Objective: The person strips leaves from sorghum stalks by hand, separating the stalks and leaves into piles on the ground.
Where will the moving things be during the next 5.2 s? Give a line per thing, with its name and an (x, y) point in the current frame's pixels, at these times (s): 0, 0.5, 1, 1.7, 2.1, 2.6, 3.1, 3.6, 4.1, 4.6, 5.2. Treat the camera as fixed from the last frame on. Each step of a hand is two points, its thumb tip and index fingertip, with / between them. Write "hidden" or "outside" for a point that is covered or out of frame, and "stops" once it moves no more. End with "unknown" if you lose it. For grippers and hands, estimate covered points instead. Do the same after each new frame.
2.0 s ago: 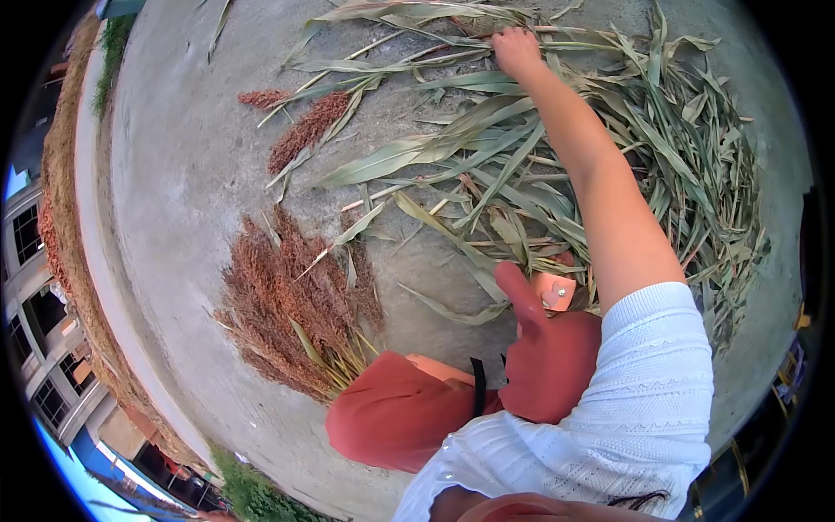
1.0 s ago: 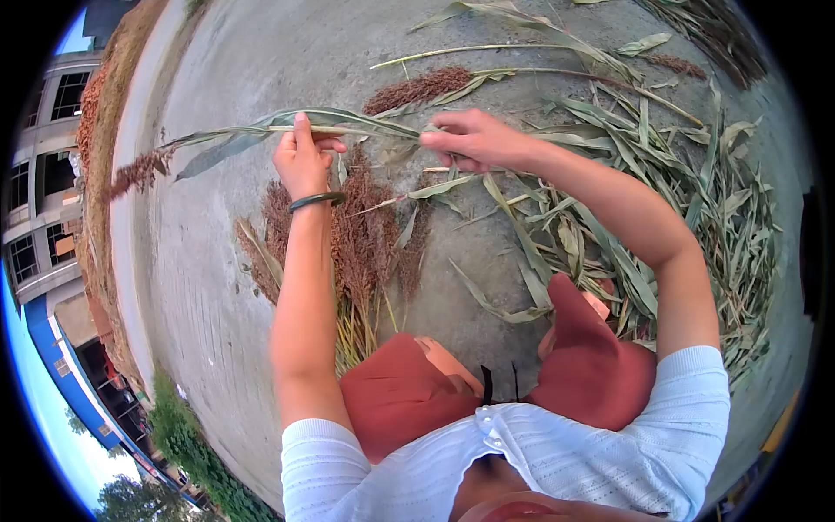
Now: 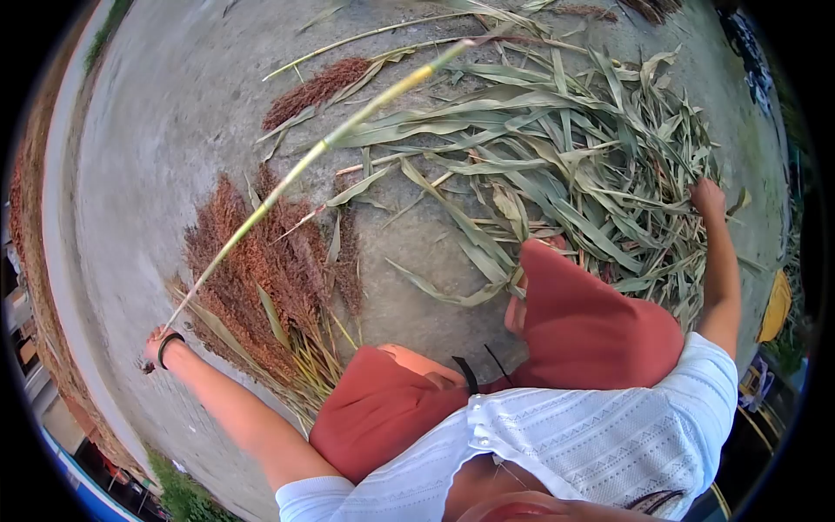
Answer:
sorghum stalk with small seed head: (294, 172) (118, 386) (171, 450) hidden hidden hidden hidden hidden hidden hidden hidden
reddish sorghum stalk with large seed head: (424, 46) (424, 46) (423, 60) (305, 152) (352, 153) (360, 156) (338, 169) (326, 221) (313, 249) (351, 175) (219, 174)
long green leaves with red sheath: hidden hidden hidden (204, 171) (255, 97) (287, 102) (267, 89) (663, 68) (347, 193) (588, 96) (724, 172)
right hand: (692, 182)/(699, 176) (493, 43)/(486, 31) (489, 51)/(482, 45) (429, 145)/(423, 155) (393, 141)/(389, 148) (333, 59)/(325, 73) (340, 106)/(338, 117) (654, 82)/(656, 99) (365, 187)/(366, 214) (639, 102)/(642, 114) (738, 211)/(738, 218)

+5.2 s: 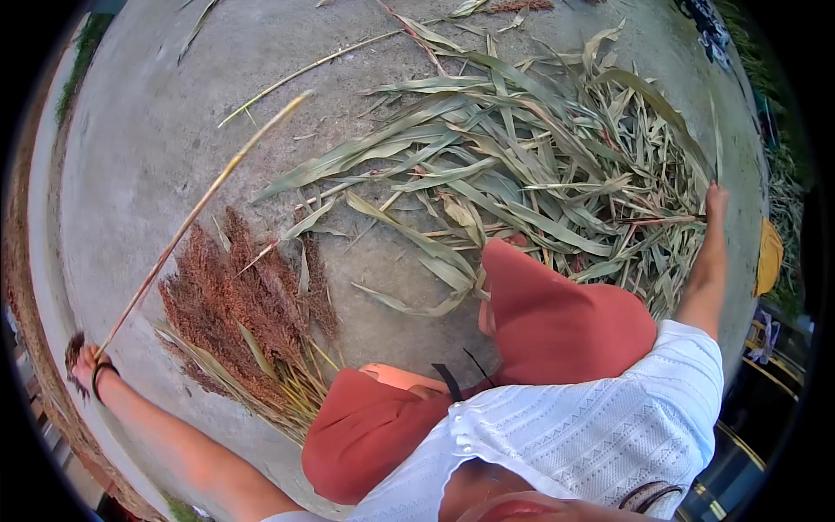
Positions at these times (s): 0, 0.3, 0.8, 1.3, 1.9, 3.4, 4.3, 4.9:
reddish sorghum stalk with large seed head: (189, 222) (163, 440) outside hidden hidden hidden hidden hidden
thin bare green stalk: (346, 51) (346, 51) (346, 51) (346, 51) (366, 68) (158, 259) hidden hidden
heap of green sorghum leaves: (561, 170) (561, 170) (561, 170) (561, 170) (561, 170) hidden (588, 163) (585, 140)
right hand: (705, 173)/(707, 180) (603, 81)/(612, 68) (427, 158)/(410, 138) (458, 79)/(454, 70) (391, 42)/(383, 35) (260, 66)/outside (514, 208)/(503, 189) (479, 203)/(450, 183)

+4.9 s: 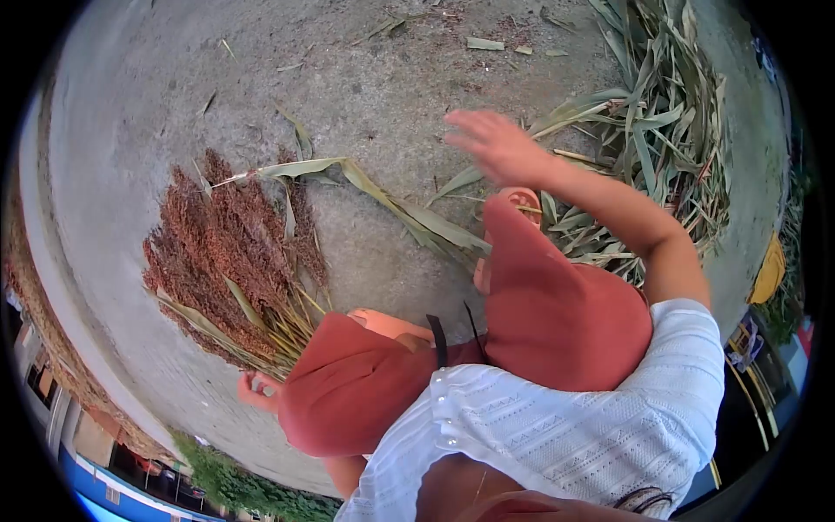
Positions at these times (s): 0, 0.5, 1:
heap of green sorghum leaves: (646, 144) (646, 144) (672, 170)
left hand: (252, 379)/(243, 377) (278, 336)/(266, 320) (255, 314)/(249, 300)
right hand: (490, 161)/(458, 136) (437, 181)/(422, 171) (665, 154)/(668, 147)

